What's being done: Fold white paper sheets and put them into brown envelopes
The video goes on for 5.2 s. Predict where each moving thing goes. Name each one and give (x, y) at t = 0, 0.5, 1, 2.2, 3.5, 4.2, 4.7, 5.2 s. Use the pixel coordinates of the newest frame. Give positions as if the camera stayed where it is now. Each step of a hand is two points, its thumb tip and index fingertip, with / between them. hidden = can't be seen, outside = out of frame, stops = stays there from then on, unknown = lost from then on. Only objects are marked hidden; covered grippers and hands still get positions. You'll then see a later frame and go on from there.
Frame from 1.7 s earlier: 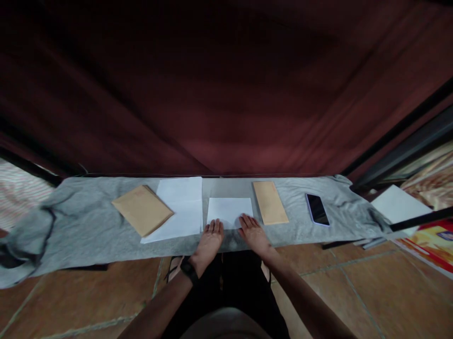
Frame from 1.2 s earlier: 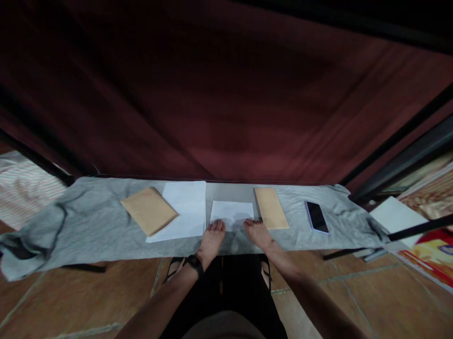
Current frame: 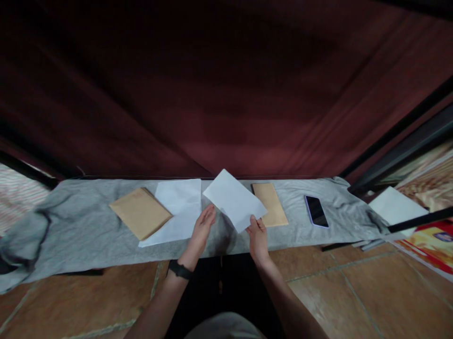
folded white paper sheet: (234, 200) (231, 213) stops
left hand: (212, 212)/(214, 206) (218, 221)/(215, 207) (215, 220)/(216, 210) (231, 206)/(235, 197) (226, 241)/(226, 226) (224, 242)/(221, 227) (220, 242)/(220, 230) unknown
right hand: (251, 219)/(245, 216) (239, 232)/(230, 238) (237, 237)/(235, 224) (236, 236)/(235, 223) (237, 221)/(237, 211) (242, 229)/(243, 217) (245, 237)/(245, 224) (245, 239)/(244, 226)

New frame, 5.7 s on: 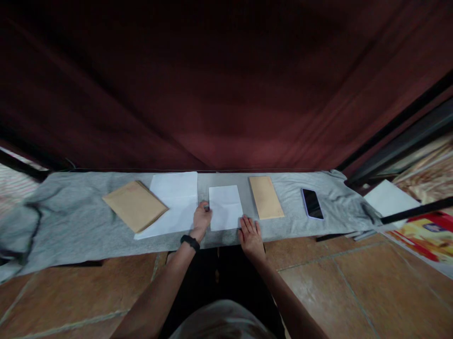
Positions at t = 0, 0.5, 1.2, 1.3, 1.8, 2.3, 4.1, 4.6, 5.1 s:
folded white paper sheet: (226, 207) (225, 207) (225, 206) (225, 207) (225, 207) (225, 205) (221, 209) (226, 189) (227, 206)
left hand: (211, 212)/(210, 206) (214, 210)/(214, 203) (236, 204)/(239, 195) (236, 202)/(238, 192) (231, 202)/(234, 194) (224, 225)/(227, 213) (214, 207)/(212, 206) (209, 196)/(214, 191) (219, 229)/(221, 218)

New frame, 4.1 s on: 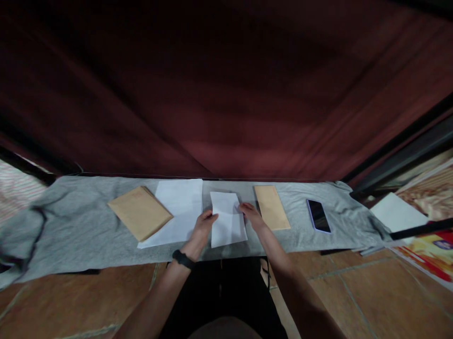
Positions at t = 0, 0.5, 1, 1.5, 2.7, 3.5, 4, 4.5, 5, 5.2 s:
folded white paper sheet: (227, 218) (233, 198) (233, 216) (232, 227) (231, 219) stops
left hand: (221, 216)/(218, 215) (217, 205)/(222, 200) (225, 240)/(227, 227) (221, 255)/(227, 252) (218, 221)/(218, 227) (218, 214)/(215, 214) (219, 213)/(216, 211) (219, 213)/(215, 212) (236, 221)/(234, 211) (244, 222)/(241, 210)

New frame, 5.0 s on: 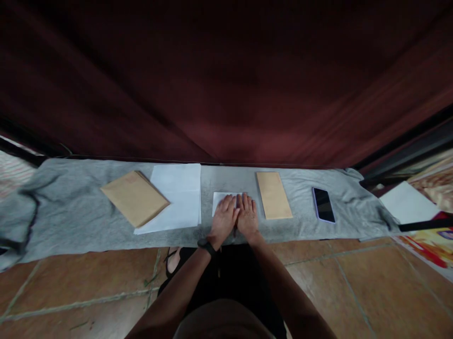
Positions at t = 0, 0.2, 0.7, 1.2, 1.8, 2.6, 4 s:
left hand: (235, 209)/(233, 199) (243, 211)/(240, 198) (228, 209)/(227, 196) (226, 210)/(226, 196) (227, 207)/(220, 195) (229, 214)/(226, 201) (235, 212)/(225, 196)
right hand: (236, 211)/(239, 197) (237, 212)/(238, 198) (235, 207)/(238, 196) (228, 208)/(230, 196) (238, 208)/(242, 196) (239, 208)/(242, 196) (240, 203)/(242, 191)

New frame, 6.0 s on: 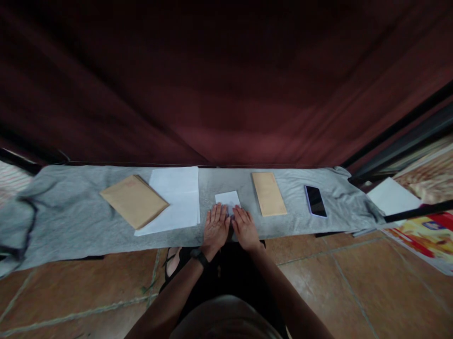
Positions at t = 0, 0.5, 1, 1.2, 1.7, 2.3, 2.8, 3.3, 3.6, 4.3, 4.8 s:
left hand: (227, 220)/(225, 207) (228, 206)/(226, 194) (228, 229)/(229, 215) (229, 238)/(229, 222) (229, 238)/(229, 223) (229, 219)/(231, 215) (235, 233)/(236, 223) (227, 216)/(228, 201) (231, 213)/(235, 202) (235, 208)/(237, 197) (240, 210)/(242, 200)
right hand: (236, 222)/(234, 210) (231, 224)/(232, 211) (234, 222)/(234, 210) (226, 218)/(225, 206) (232, 208)/(233, 197) (240, 213)/(241, 204) (235, 210)/(232, 210) (238, 208)/(239, 197) (235, 218)/(234, 207) (237, 225)/(238, 211) (244, 228)/(241, 216)

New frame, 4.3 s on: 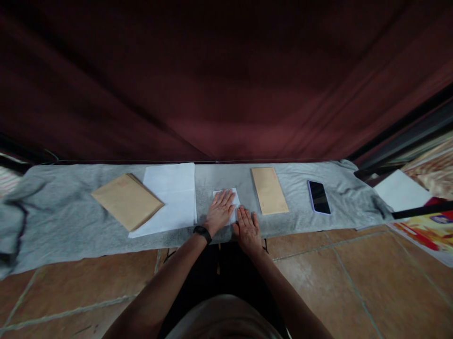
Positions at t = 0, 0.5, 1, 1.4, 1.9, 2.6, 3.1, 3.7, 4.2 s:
left hand: (232, 207)/(234, 195) (238, 209)/(240, 197) (240, 229)/(244, 215) (241, 240)/(242, 222) (240, 243)/(242, 225) (240, 243)/(241, 227) (236, 237)/(239, 226) (230, 233)/(238, 224) (228, 225)/(230, 218)
right hand: (235, 225)/(236, 210) (243, 228)/(239, 216) (246, 229)/(239, 219) (245, 226)/(239, 218) (243, 222)/(238, 212) (240, 216)/(237, 208) (241, 220)/(237, 210) (241, 222)/(237, 211) (237, 224)/(236, 212)

